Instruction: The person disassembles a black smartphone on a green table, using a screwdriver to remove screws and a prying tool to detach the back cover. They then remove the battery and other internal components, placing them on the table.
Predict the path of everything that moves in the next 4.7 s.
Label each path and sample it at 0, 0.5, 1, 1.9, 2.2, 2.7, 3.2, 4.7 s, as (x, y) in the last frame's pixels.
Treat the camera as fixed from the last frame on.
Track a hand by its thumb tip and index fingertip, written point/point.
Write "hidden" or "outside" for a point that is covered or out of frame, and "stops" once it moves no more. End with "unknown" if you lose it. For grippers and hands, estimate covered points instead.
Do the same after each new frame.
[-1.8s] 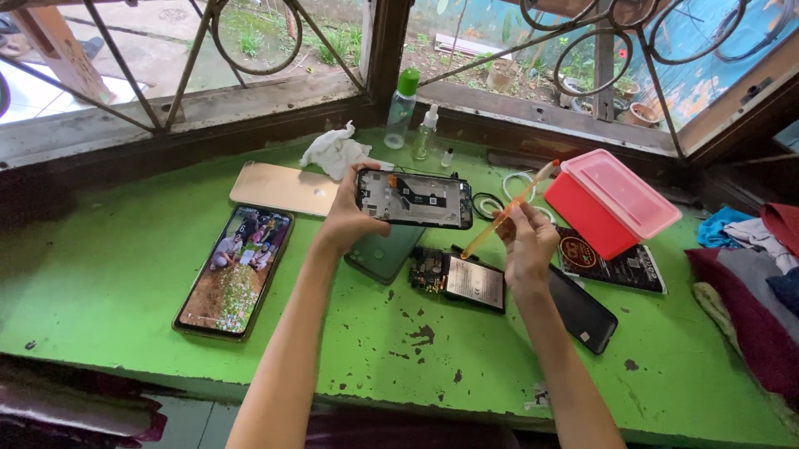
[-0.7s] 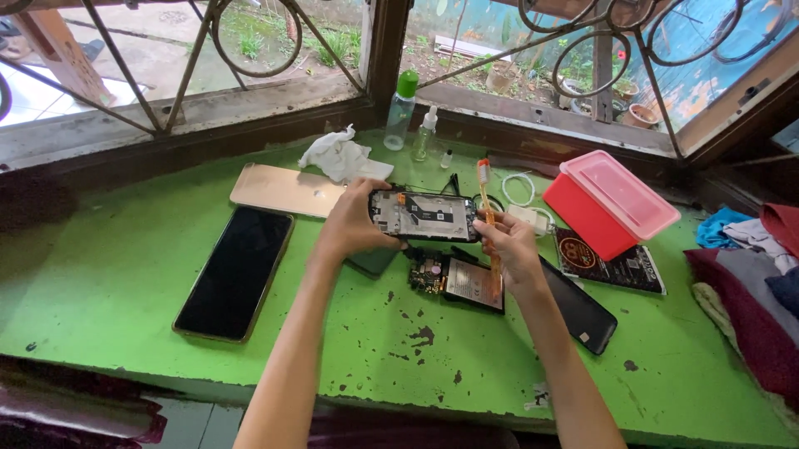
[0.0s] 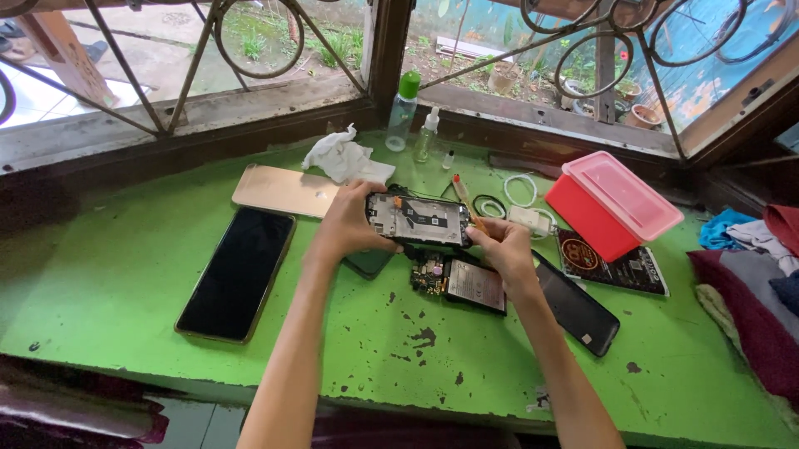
black phone frame with grey inner plate: (418, 220) (418, 221) (415, 222) (409, 214) (410, 217) (409, 218) (413, 206) (440, 195)
orange toothbrush: (476, 217) (480, 217) (479, 216) (472, 211) (471, 212) (472, 212) (490, 209) (532, 213)
left hand: (396, 252)/(384, 195) (398, 253)/(386, 196) (393, 255)/(384, 196) (389, 247)/(376, 187) (387, 250)/(374, 190) (390, 254)/(373, 193) (386, 231)/(383, 167) (432, 241)/(406, 163)
right hand: (466, 227)/(473, 220) (466, 230)/(478, 218) (462, 234)/(474, 221) (461, 227)/(467, 214) (463, 229)/(468, 216) (462, 229)/(467, 214) (463, 228)/(480, 208) (529, 208)/(526, 199)

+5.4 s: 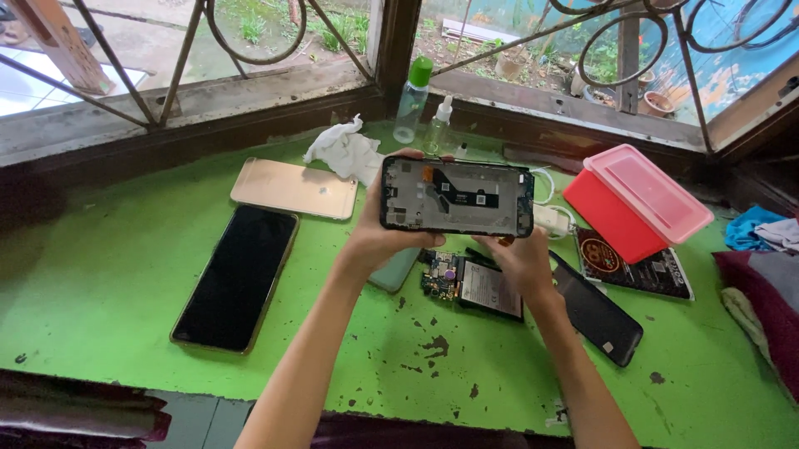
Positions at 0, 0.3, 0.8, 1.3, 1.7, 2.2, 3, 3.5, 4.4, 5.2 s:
black phone frame with grey inner plate: (456, 197) (452, 194) (457, 199) (470, 206) (480, 209) (482, 214) (484, 218) stops
orange toothbrush: (496, 233) (476, 240) (476, 240) hidden hidden hidden hidden hidden hidden hidden
left hand: (444, 248)/(421, 156) (435, 245)/(414, 157) (444, 250)/(422, 160) (460, 259)/(440, 168) (473, 255)/(453, 170) (469, 259)/(456, 173) (463, 258)/(458, 184) (466, 260)/(459, 186) stops
right hand: (484, 244)/(496, 254) (464, 246)/(485, 258) (494, 234)/(510, 242) (494, 255)/(505, 246) (506, 245)/(512, 237) (520, 247)/(521, 239) (559, 228)/(564, 209) stops

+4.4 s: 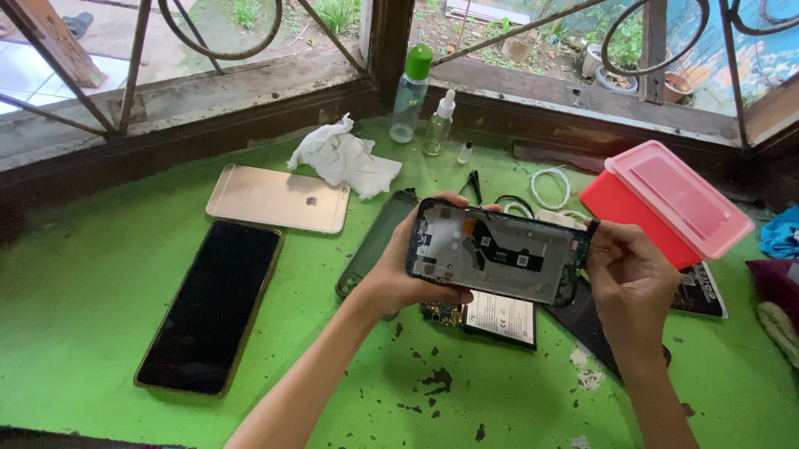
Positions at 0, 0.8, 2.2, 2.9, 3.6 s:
black phone frame with grey inner plate: (497, 253) (497, 252) (489, 237) (483, 233) (476, 232)
left hand: (468, 298)/(467, 210) (467, 296)/(469, 211) (463, 286)/(455, 195) (458, 290)/(447, 186) (459, 292)/(445, 190)
right hand: (586, 241)/(588, 228) (584, 244)/(588, 228) (587, 243)/(591, 235) (490, 272)/(495, 249) (502, 270)/(502, 260)

